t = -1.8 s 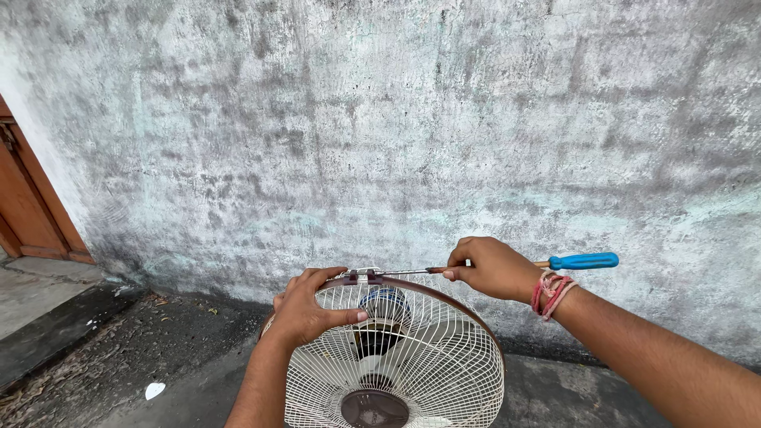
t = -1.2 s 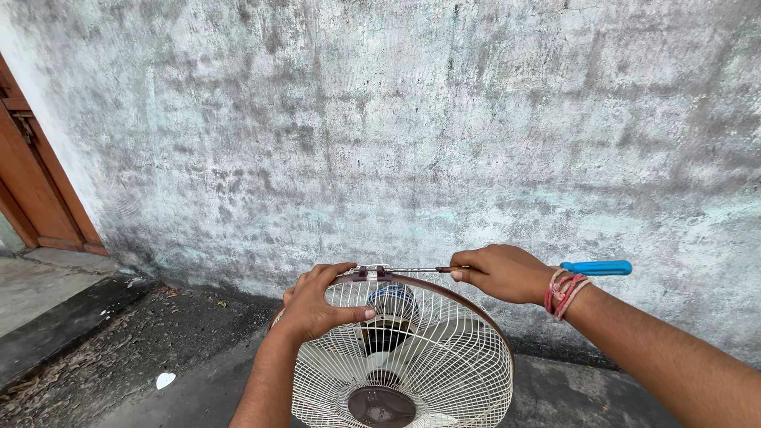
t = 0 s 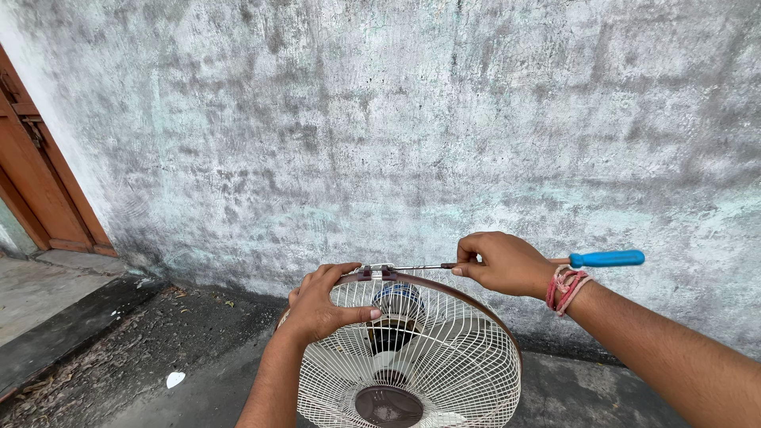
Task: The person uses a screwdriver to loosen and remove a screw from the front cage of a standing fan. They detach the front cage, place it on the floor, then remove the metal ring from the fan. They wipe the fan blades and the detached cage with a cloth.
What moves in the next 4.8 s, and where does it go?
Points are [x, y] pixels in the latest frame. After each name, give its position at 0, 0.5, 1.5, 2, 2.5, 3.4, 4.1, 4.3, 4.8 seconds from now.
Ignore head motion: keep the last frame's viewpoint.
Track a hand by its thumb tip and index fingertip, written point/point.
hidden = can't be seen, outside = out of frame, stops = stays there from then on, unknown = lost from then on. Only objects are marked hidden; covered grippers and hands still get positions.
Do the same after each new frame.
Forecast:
long screwdriver with blue handle: [517, 263] [516, 260] [517, 256] [518, 265] [521, 258] [526, 270] [530, 248] [531, 252] [525, 270]

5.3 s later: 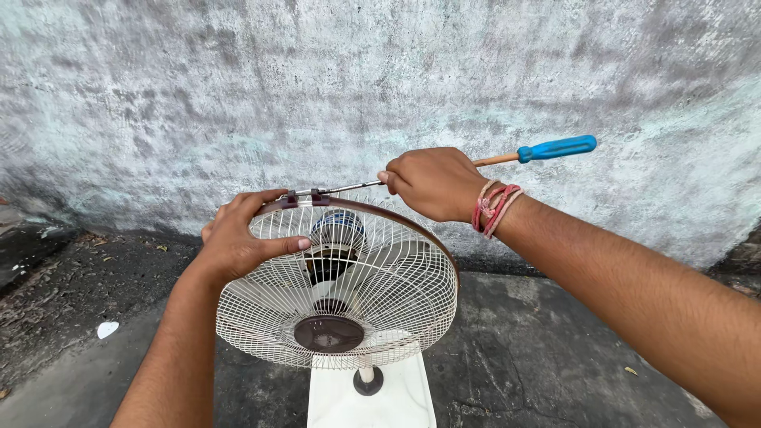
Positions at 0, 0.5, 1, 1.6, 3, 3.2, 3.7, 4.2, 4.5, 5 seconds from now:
long screwdriver with blue handle: [461, 166] [462, 172] [459, 176] [465, 180] [470, 160] [473, 156] [470, 171] [461, 171] [467, 170] [474, 174]
right hand: [382, 180]/[409, 199] [381, 196]/[398, 192] [383, 187]/[387, 198] [379, 200]/[392, 191] [389, 186]/[397, 187] [385, 187]/[394, 181] [382, 197]/[395, 192] [390, 185]/[389, 194] [384, 198]/[395, 195] [387, 196]/[393, 187]

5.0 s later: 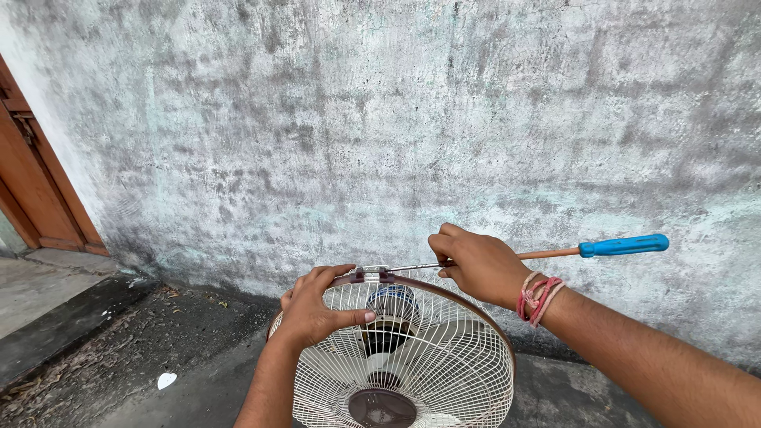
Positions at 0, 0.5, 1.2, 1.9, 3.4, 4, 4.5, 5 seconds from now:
long screwdriver with blue handle: [528, 256] [529, 284] [449, 269] [443, 271] [483, 267] [588, 307] [553, 352] [549, 415]
left hand: [375, 324]/[350, 271] [378, 328]/[336, 251] [380, 319]/[335, 279] [366, 295]/[320, 274] [440, 274]/[423, 248] [581, 338]/[569, 307] [579, 384]/[580, 377] outside
right hand: [443, 271]/[449, 263] [439, 284]/[450, 278] [427, 267]/[444, 285] [405, 304]/[431, 263] [474, 262]/[478, 272] [569, 269]/[571, 274] [597, 400]/[584, 364] outside

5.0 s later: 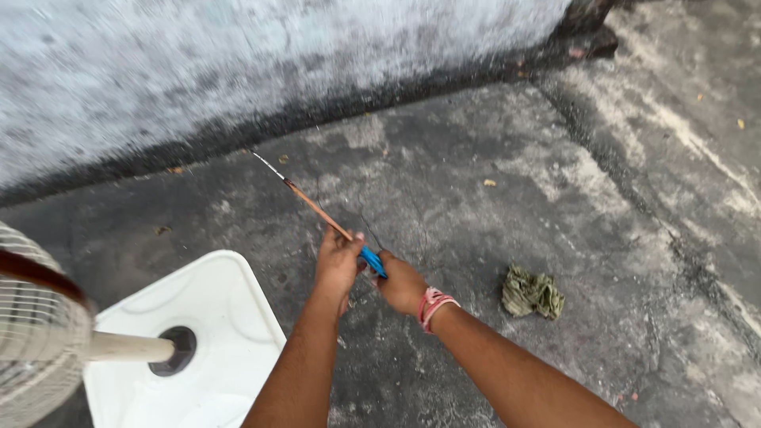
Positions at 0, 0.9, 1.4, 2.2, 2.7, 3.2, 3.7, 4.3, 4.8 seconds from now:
long screwdriver with blue handle: [322, 214] [332, 263] [332, 300] stops
white wire front fan cage: [30, 345] [30, 345] [30, 345] [30, 345] outside outside outside outside outside
left hand: [364, 238]/[353, 227] [366, 280]/[349, 263] [356, 249]/[347, 200] unknown
right hand: [375, 276]/[373, 264] [368, 305]/[362, 279] [348, 262]/[348, 236] outside outside outside outside outside outside

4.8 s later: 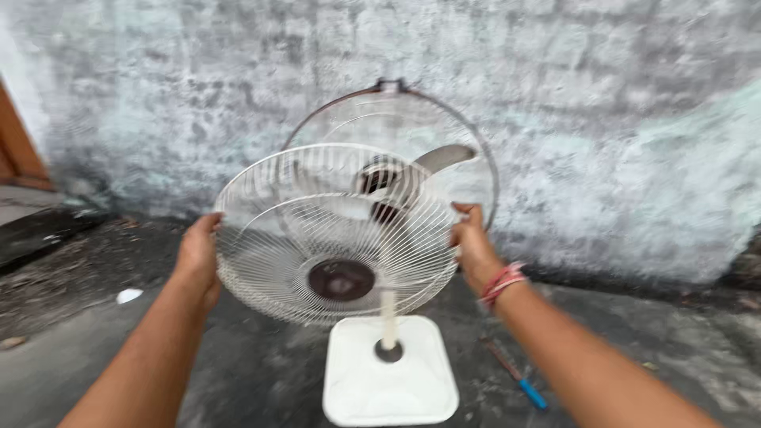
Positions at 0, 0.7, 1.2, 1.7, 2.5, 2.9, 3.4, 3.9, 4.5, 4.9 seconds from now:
white wire front fan cage: [338, 247] [232, 330] outside outside [195, 419] stops
brown fan rim ring with clamp: [390, 86] [390, 86] [390, 86] [390, 86] [390, 86] [390, 86] [390, 86] [390, 86] [367, 68] [371, 62]
left hand: [212, 220]/[227, 220] [119, 277]/[144, 285] outside/[152, 416] outside [169, 416]/[161, 376] [161, 325]/[158, 281] [268, 169]/[247, 121] [305, 106]/[295, 69] [300, 109]/[312, 84] [295, 93]/[309, 82]
right hand: [454, 235]/[456, 205] [343, 345]/[363, 318] outside outside outside [315, 332]/[302, 313] [401, 193]/[394, 162] [435, 128]/[447, 80] [449, 117]/[439, 95] [466, 120]/[444, 98]

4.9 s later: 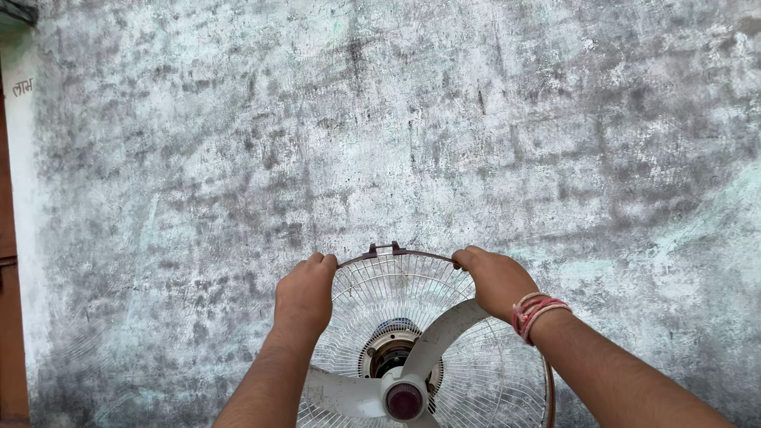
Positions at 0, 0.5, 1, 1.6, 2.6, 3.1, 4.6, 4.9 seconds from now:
brown fan rim ring with clamp: [384, 250] [393, 250] [412, 382] outside outside outside outside outside
left hand: [318, 282]/[330, 270] [316, 293]/[332, 275] [348, 423]/[353, 396] outside outside outside outside outside
right hand: [486, 282]/[459, 264] [495, 302]/[472, 269] [440, 411]/[434, 407] outside outside outside outside outside

